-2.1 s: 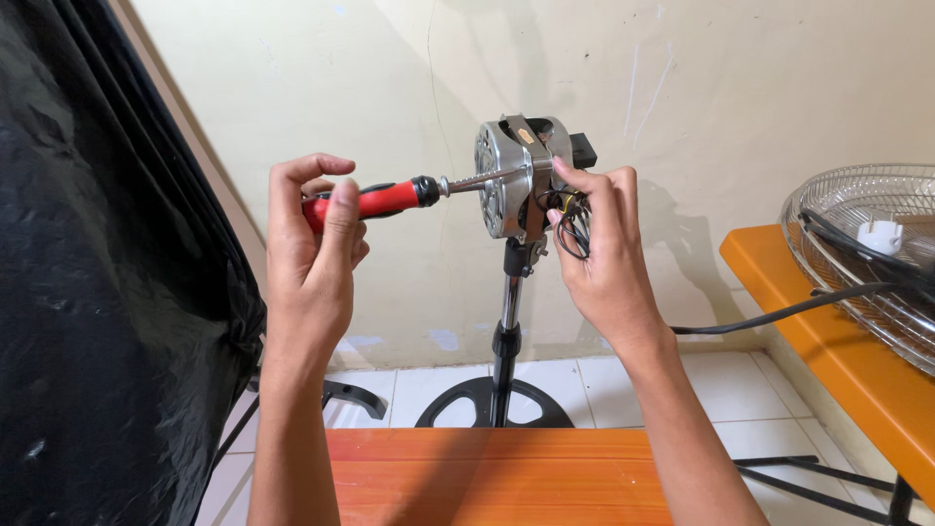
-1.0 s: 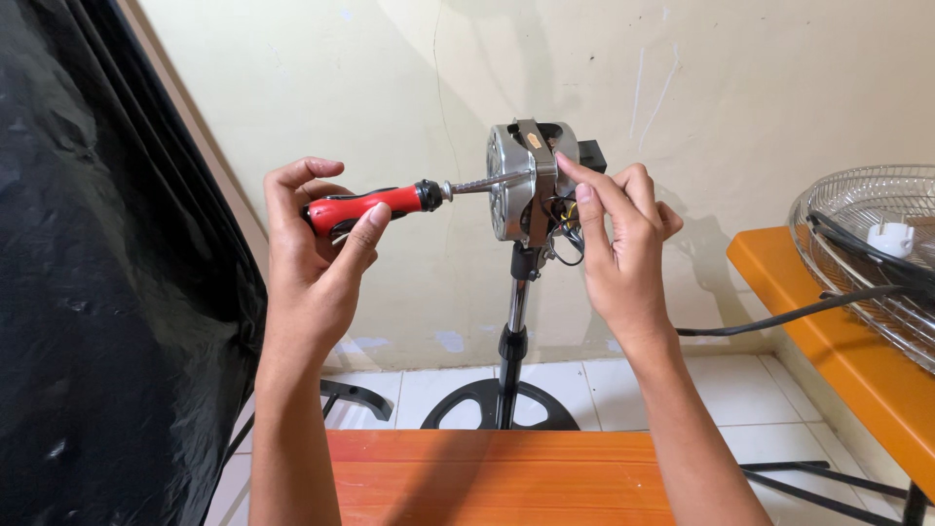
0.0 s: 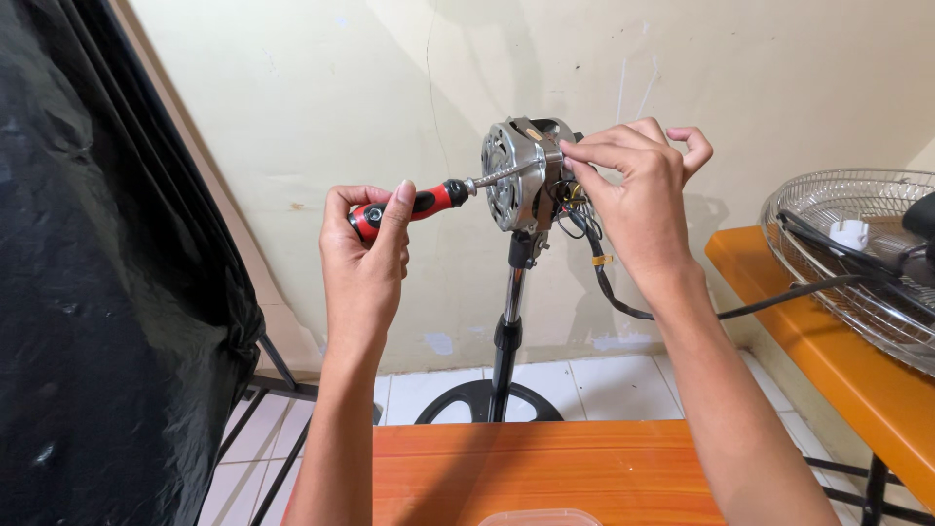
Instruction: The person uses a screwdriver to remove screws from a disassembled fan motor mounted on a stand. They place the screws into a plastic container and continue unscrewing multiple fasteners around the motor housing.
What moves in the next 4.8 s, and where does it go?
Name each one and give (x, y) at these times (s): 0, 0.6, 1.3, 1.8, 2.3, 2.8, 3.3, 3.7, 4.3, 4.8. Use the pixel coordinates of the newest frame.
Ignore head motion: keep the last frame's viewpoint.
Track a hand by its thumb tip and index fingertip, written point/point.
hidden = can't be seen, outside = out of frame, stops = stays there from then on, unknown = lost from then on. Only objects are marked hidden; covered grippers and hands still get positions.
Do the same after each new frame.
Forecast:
red and black screwdriver: (444, 194) (446, 196) (447, 195) (450, 194) (451, 197) (452, 195) (452, 198) (453, 213) (444, 190) (524, 187)
small metal nut: (564, 156) (564, 155) (565, 154) (566, 155) (566, 154) (567, 155) (568, 153) (571, 153) (589, 156) (598, 231)
left hand: (406, 189)/(389, 206) (406, 191)/(389, 206) (408, 190)/(391, 207) (411, 193)/(396, 210) (416, 192)/(398, 210) (415, 192)/(396, 209) (413, 192)/(397, 209) (396, 184)/(388, 200) (386, 182)/(375, 195) (478, 221)/(454, 230)
right hand: (566, 161)/(562, 156) (564, 165)/(564, 149) (569, 170)/(563, 153) (568, 166)/(564, 155) (571, 163)/(563, 152) (569, 169)/(562, 147) (571, 159)/(572, 154) (573, 157)/(574, 151) (591, 164)/(597, 154) (602, 237)/(608, 225)

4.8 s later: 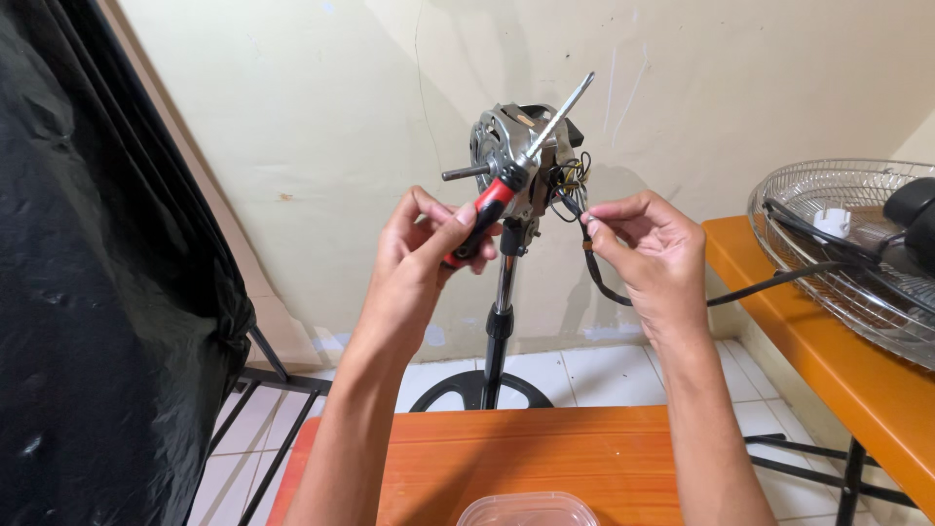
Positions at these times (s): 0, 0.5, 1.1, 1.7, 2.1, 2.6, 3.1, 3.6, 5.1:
red and black screwdriver: (513, 177) (543, 251) (525, 397) (519, 391) (505, 360) (451, 199) (454, 194) (462, 197) (468, 200)
small metal nut: (586, 221) (554, 284) (518, 510) (507, 521) hidden hidden hidden hidden hidden
left hand: (467, 211)/(445, 220) (546, 295)/(534, 244) (518, 426)/(526, 396) (519, 417)/(521, 389) (503, 384)/(511, 356) (458, 224)/(443, 182) (457, 217)/(447, 185) (465, 218)/(455, 187) (472, 222)/(464, 194)
right hand: (590, 227)/(596, 215) (565, 290)/(558, 277) (528, 516)/(526, 499) outside/(514, 509) (586, 339)/(570, 344) (557, 187)/(572, 139) (536, 168)/(533, 148) (537, 154)/(557, 113) (521, 156)/(524, 146)

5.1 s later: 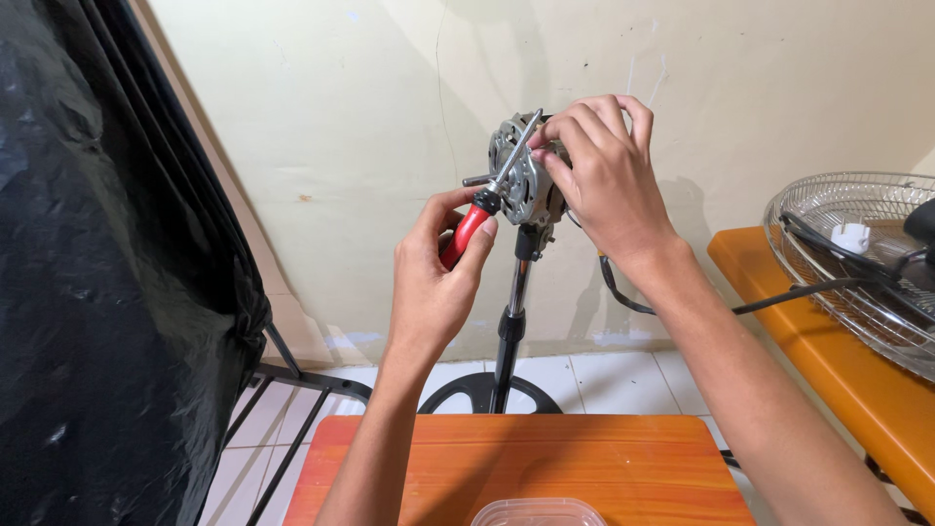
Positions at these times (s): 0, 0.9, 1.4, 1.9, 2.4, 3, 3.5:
red and black screwdriver: (486, 200) (529, 247) (543, 401) (541, 431) (489, 236) (487, 185) (466, 196)
small silver screw: (533, 150) (581, 281) (551, 434) hidden hidden hidden hidden
left hand: (490, 223)/(482, 194) (532, 266)/(517, 232) (534, 424)/(538, 382) (535, 456)/(539, 415) (490, 265)/(490, 222) (467, 201)/(438, 176) (449, 200)/(414, 194)
right hand: (540, 156)/(543, 147) (588, 288)/(583, 266) (562, 444)/(555, 432) (561, 491)/(549, 456) (584, 235)/(574, 198) (537, 195)/(570, 149) (571, 200)/(592, 154)

